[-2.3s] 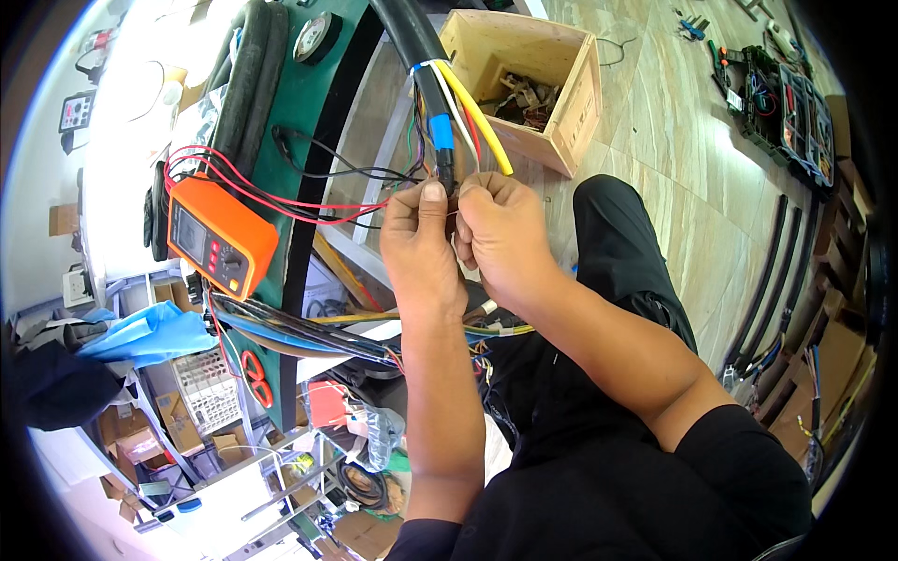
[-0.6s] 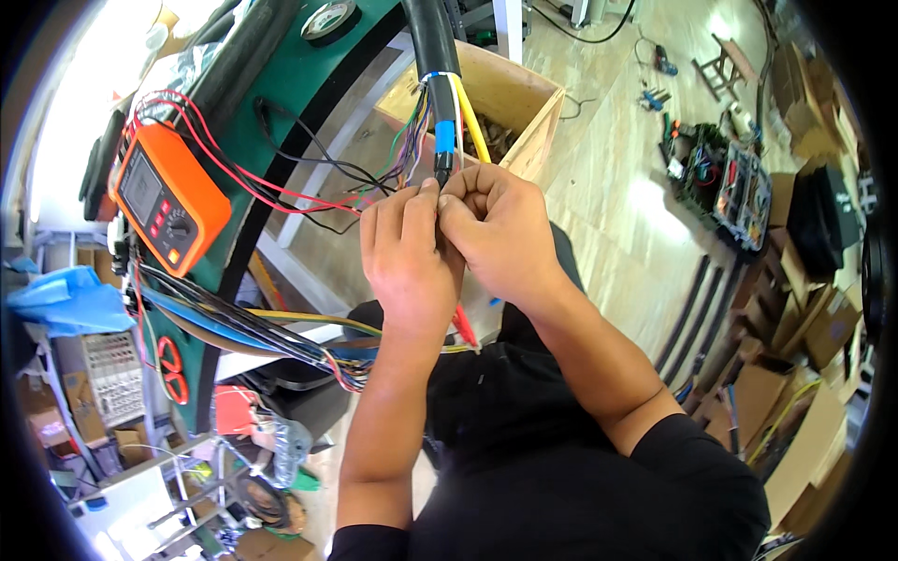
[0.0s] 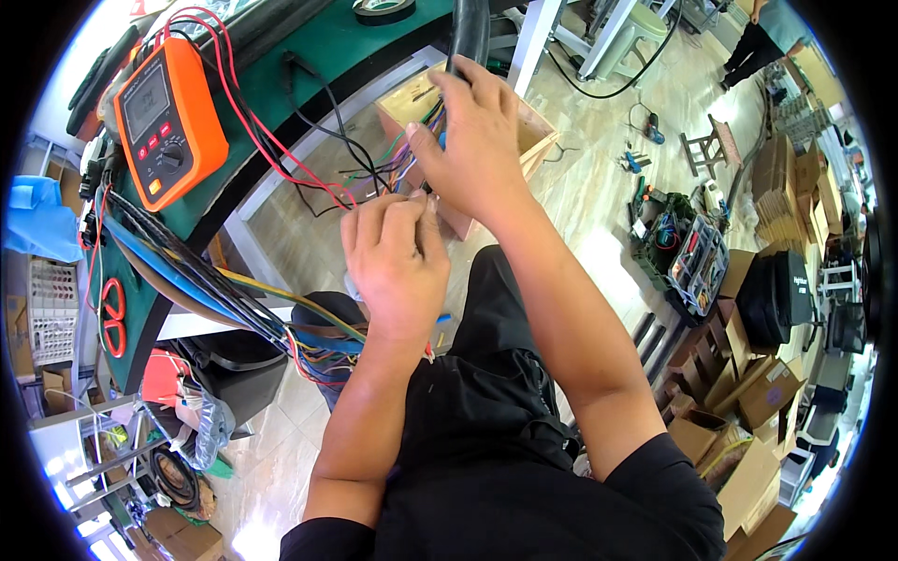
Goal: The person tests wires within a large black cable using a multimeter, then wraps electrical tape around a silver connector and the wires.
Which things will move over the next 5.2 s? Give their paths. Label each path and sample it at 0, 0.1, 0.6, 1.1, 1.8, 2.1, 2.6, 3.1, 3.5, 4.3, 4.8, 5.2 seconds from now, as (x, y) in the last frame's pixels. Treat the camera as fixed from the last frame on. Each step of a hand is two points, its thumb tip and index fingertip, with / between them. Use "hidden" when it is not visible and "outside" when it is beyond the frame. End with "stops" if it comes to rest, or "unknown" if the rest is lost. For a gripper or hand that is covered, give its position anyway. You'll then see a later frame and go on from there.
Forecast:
large black multi-wire cable: (469, 49) (471, 50) (465, 53) (465, 61) (458, 81) (457, 75) (461, 72) (458, 73) stops
thin black tie strip: hidden hidden (420, 207) (434, 218) (454, 233) (453, 216) (387, 174) (392, 182) (442, 214) (408, 177) (393, 199) (427, 205)
left hand: (428, 205)/(421, 206) (421, 207)/(414, 209) (403, 206)/(409, 215) (369, 223)/(378, 255) (464, 265)/(467, 286) (470, 234)/(463, 265) (307, 147)/(329, 155) (320, 173)/(337, 187) (389, 206)/(380, 194) (390, 178)/(385, 168) (406, 195)/(398, 164) (436, 209)/(418, 183)
right hand: (422, 125)/(438, 81) (424, 133)/(424, 100) (422, 143)/(414, 122) (437, 139)/(427, 139) (457, 161)/(430, 154) (458, 160)/(431, 158) (458, 159)/(430, 157) (457, 164)/(432, 163) (460, 162)/(433, 163) (460, 163)/(433, 165) (458, 163)/(433, 160) (465, 153)/(442, 146)

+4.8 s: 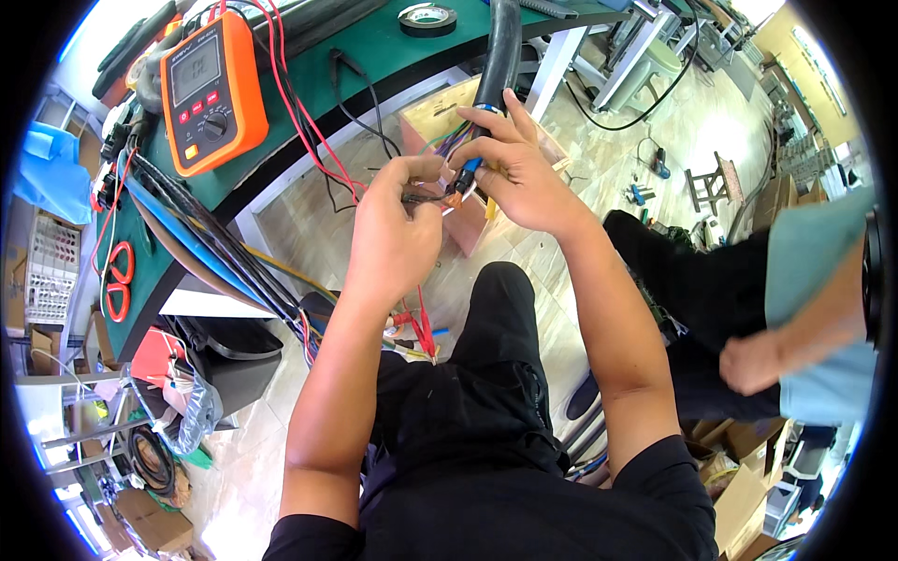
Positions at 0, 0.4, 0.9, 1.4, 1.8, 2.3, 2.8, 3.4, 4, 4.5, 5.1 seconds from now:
large black multi-wire cable: (492, 93) (492, 94) (491, 104) (489, 104) (488, 102) (491, 107) (492, 112) (494, 113) (491, 114) (488, 111) (494, 98)
thin black tie strip: (424, 198) (454, 207) (462, 204) (461, 198) (469, 197) (475, 203) (468, 204) (471, 204) (492, 200) hidden hidden
left hand: (437, 195)/(432, 166) (462, 212)/(449, 186) (462, 217)/(453, 197) (467, 208)/(448, 188) (464, 208)/(449, 202) (462, 204)/(450, 207) (436, 188)/(446, 202) (465, 195)/(462, 221) (423, 221)/(422, 238) (465, 209)/(448, 218) (97, 181)/(109, 196)
right hand: (484, 174)/(461, 168) (493, 164)/(473, 156) (474, 190)/(477, 210) (472, 181)/(484, 194) (482, 183)/(494, 194) (494, 206)/(480, 222) (477, 202)/(464, 219) (477, 203)/(464, 217) (477, 206)/(466, 221) (481, 204)/(464, 206) (503, 202)/(497, 218)

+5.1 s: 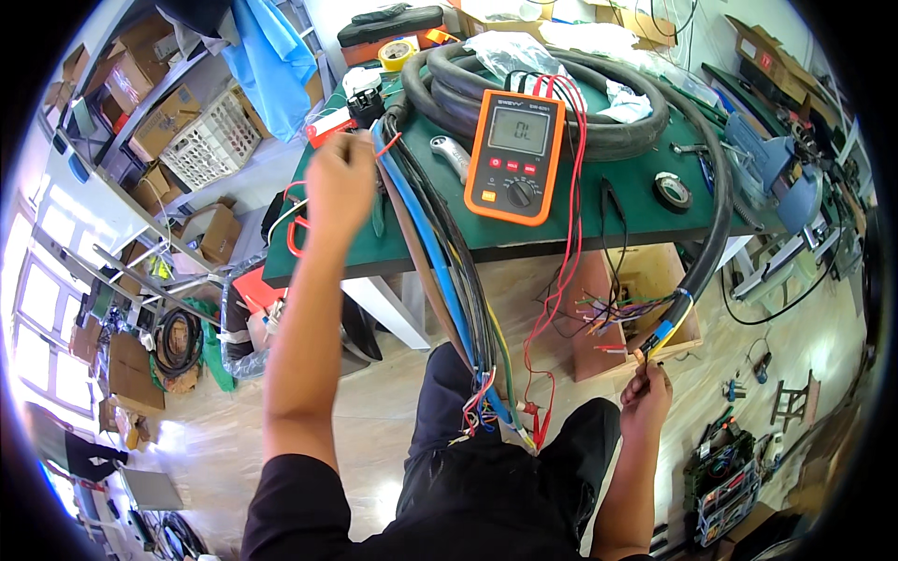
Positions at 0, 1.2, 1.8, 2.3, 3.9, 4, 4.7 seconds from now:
silver connector pin: hidden hidden (599, 414) (600, 380) (612, 361) stops
left hand: (371, 138)/(368, 157) (310, 50)/(310, 43) (605, 414)/(604, 397) (647, 336)/(625, 327) (645, 337)/(633, 334) stops
right hand: (654, 361)/(644, 371) (665, 402)/(654, 410) (577, 441)/(607, 422) (596, 392)/(584, 389) (613, 372)/(592, 370) (613, 372)/(592, 371) (618, 369)/(595, 361)

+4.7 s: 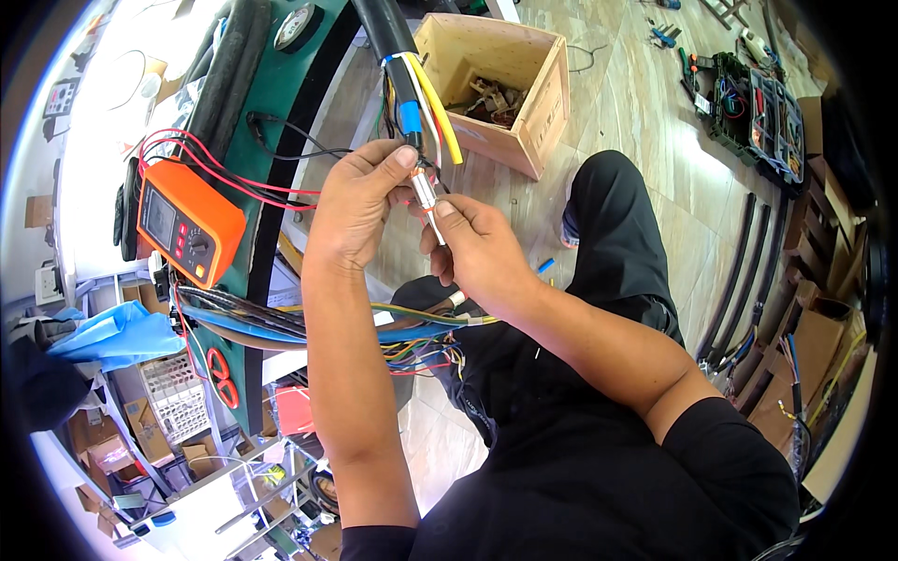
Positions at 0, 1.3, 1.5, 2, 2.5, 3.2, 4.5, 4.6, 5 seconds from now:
silver connector pin: (428, 203) (432, 197) (432, 198) (427, 196) (423, 196) (417, 191) (424, 205) (434, 215) (485, 185)
left hand: (411, 149)/(418, 153) (400, 155)/(421, 159) (403, 158)/(426, 164) (407, 160)/(428, 170) (396, 161)/(422, 170) (426, 197)/(425, 198) (395, 164)/(419, 177) (393, 166)/(417, 178) (398, 158)/(422, 175)
right hand: (436, 200)/(414, 222) (426, 212)/(415, 225) (426, 211)/(416, 231) (425, 211)/(423, 239) (423, 207)/(415, 238) (416, 222)/(404, 235) (428, 225)/(414, 235) (438, 236)/(427, 247) (459, 209)/(462, 202)

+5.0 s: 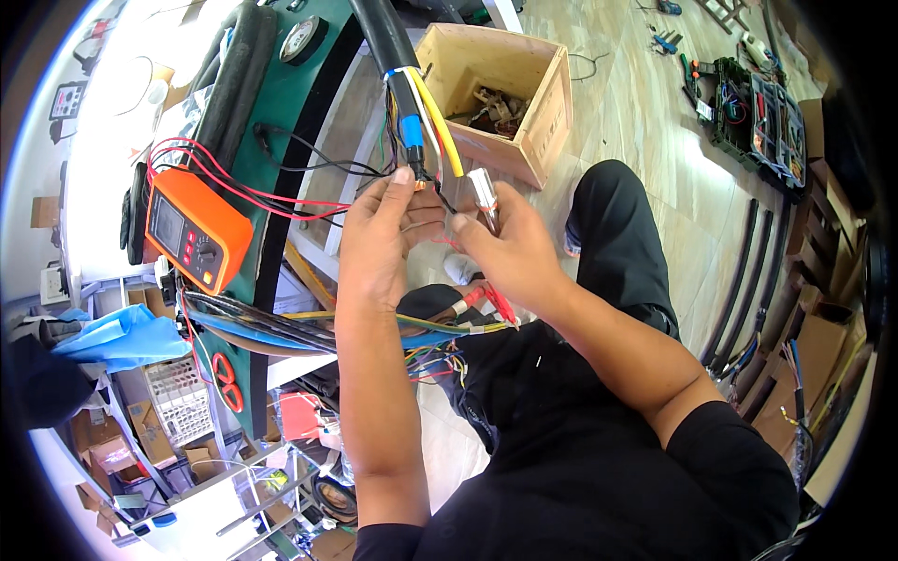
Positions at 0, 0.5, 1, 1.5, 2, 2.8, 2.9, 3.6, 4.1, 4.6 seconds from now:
thin black tie strip: (443, 201) (436, 182) (432, 186) (415, 182) (396, 177) hidden hidden (403, 206) (421, 177) (438, 180)
silver connector pin: (485, 196) (472, 178) (463, 188) (438, 193) (430, 195) (489, 182) (491, 172) (452, 166) (454, 171) (500, 164)
left hand: (401, 171)/(424, 187) (412, 176)/(428, 188) (414, 176)/(426, 193) (400, 182)/(424, 198) (399, 189)/(406, 189) (409, 172)/(394, 190) (419, 170)/(400, 187) (357, 153)/(388, 182) (409, 174)/(439, 193) (413, 180)/(439, 192)
right hand: (460, 220)/(463, 213) (452, 192)/(455, 201) (448, 201)/(462, 203) (415, 210)/(413, 203) (402, 193)/(398, 214) (460, 194)/(454, 198) (457, 187)/(450, 185) (433, 182)/(441, 174) (434, 184)/(439, 177) (464, 176)/(467, 181)

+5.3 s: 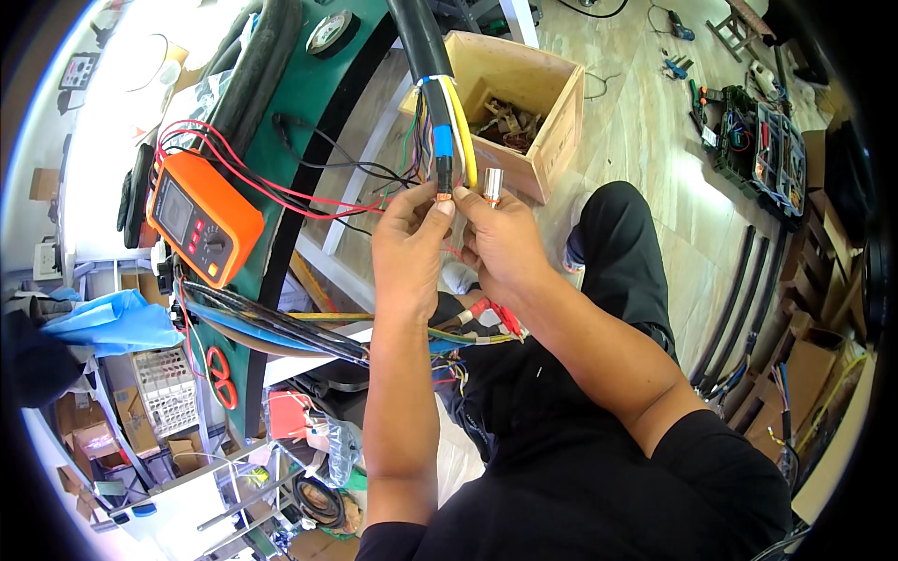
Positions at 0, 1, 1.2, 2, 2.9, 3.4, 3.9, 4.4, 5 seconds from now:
silver connector pin: (492, 188) (472, 232) (451, 224) (447, 222) (445, 225) (449, 216) (454, 224) (449, 219) (447, 220)
left hand: (447, 203)/(444, 188) (429, 190)/(426, 183) (432, 181)/(435, 182) (434, 179)/(437, 181) (436, 180)/(439, 183) stops
right hand: (462, 190)/(457, 203) (472, 228)/(449, 243) (451, 228)/(432, 244) (449, 219)/(426, 230) (453, 216)/(428, 226) (450, 214)/(440, 229) (462, 217)/(437, 223) (440, 222)/(434, 229) (447, 226)/(429, 238)

